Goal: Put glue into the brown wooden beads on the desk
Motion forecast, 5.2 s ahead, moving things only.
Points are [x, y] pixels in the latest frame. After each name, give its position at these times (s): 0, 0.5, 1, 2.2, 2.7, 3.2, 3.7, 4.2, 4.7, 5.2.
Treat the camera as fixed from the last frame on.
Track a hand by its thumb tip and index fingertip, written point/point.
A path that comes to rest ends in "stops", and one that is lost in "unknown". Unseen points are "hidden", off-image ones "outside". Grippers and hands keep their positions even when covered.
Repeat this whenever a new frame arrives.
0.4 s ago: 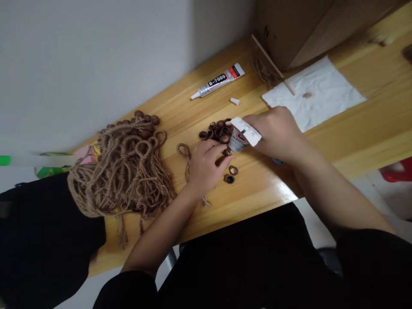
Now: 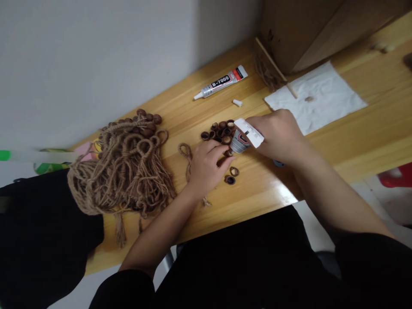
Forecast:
large grey glue tube: [245, 136] [246, 136] [246, 136] [264, 117] [278, 108] [277, 107] [284, 103] [296, 95] [295, 95] [297, 92]
brown wooden bead: [229, 153] [229, 153] [229, 153] [229, 153] [230, 156] [240, 178] stops
left hand: [233, 155]/[230, 150] [233, 155]/[231, 150] [233, 155]/[230, 150] [231, 155]/[230, 149] [232, 158]/[234, 152] [241, 171]/[239, 166] [225, 152]/[228, 152] [224, 152]/[230, 139] [222, 152]/[230, 140] [221, 153]/[233, 142]
right hand: [246, 136]/[247, 137] [248, 137]/[249, 137] [250, 136]/[251, 137] [251, 107]/[263, 130] [254, 102]/[265, 122] [254, 100]/[262, 124] [260, 94]/[258, 122] [268, 86]/[280, 112] [268, 87]/[281, 108] [270, 81]/[281, 112]

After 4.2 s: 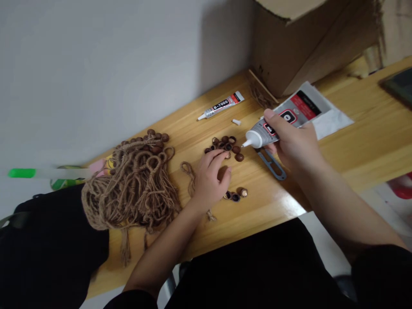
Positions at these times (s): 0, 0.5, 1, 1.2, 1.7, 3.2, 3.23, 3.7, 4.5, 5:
brown wooden bead: [227, 154] [227, 154] hidden hidden hidden [234, 161] [234, 161] [233, 168] stops
left hand: [227, 167]/[231, 154] [225, 166]/[231, 155] [224, 167]/[235, 157] [226, 169]/[236, 157] [234, 171]/[235, 157] [231, 169]/[235, 157] [232, 169]/[235, 158] [233, 169]/[233, 167] [233, 171]/[233, 163] [236, 173]/[234, 167]

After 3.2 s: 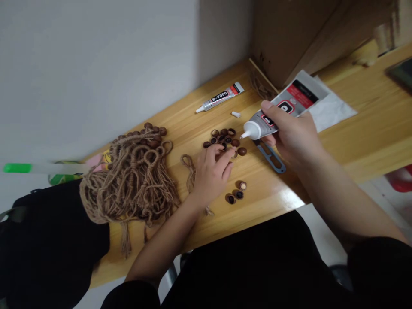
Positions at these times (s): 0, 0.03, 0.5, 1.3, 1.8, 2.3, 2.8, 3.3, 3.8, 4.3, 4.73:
large grey glue tube: [283, 108] [283, 108] [282, 109] [282, 109] [282, 109] [282, 109] [270, 119] [243, 143] [240, 145] stops
brown wooden bead: [233, 154] [233, 155] [231, 161] [229, 163] stops
left hand: [230, 163]/[234, 151] [231, 163]/[234, 151] [232, 163]/[232, 160] [232, 165]/[232, 157] [235, 167]/[233, 161] [233, 166]/[231, 161] [235, 167]/[228, 162] stops
right hand: [259, 101]/[272, 125] [259, 102]/[271, 125] [258, 102]/[271, 124] [257, 102]/[270, 124] [258, 102]/[271, 124] [259, 103]/[257, 124] [250, 113]/[261, 135] [239, 138]/[245, 148] [239, 142]/[241, 147] [237, 144]/[242, 148] [240, 145]/[242, 148]

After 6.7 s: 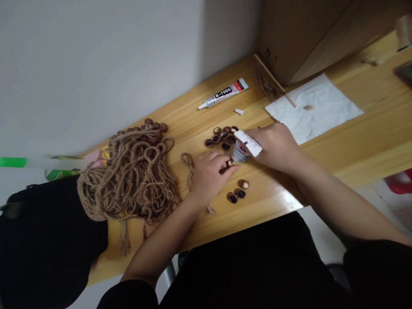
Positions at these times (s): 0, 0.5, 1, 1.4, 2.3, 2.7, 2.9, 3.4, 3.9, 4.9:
left hand: [238, 164]/[231, 163] [237, 164]/[232, 163] [229, 166]/[233, 162] [230, 165]/[233, 163] stops

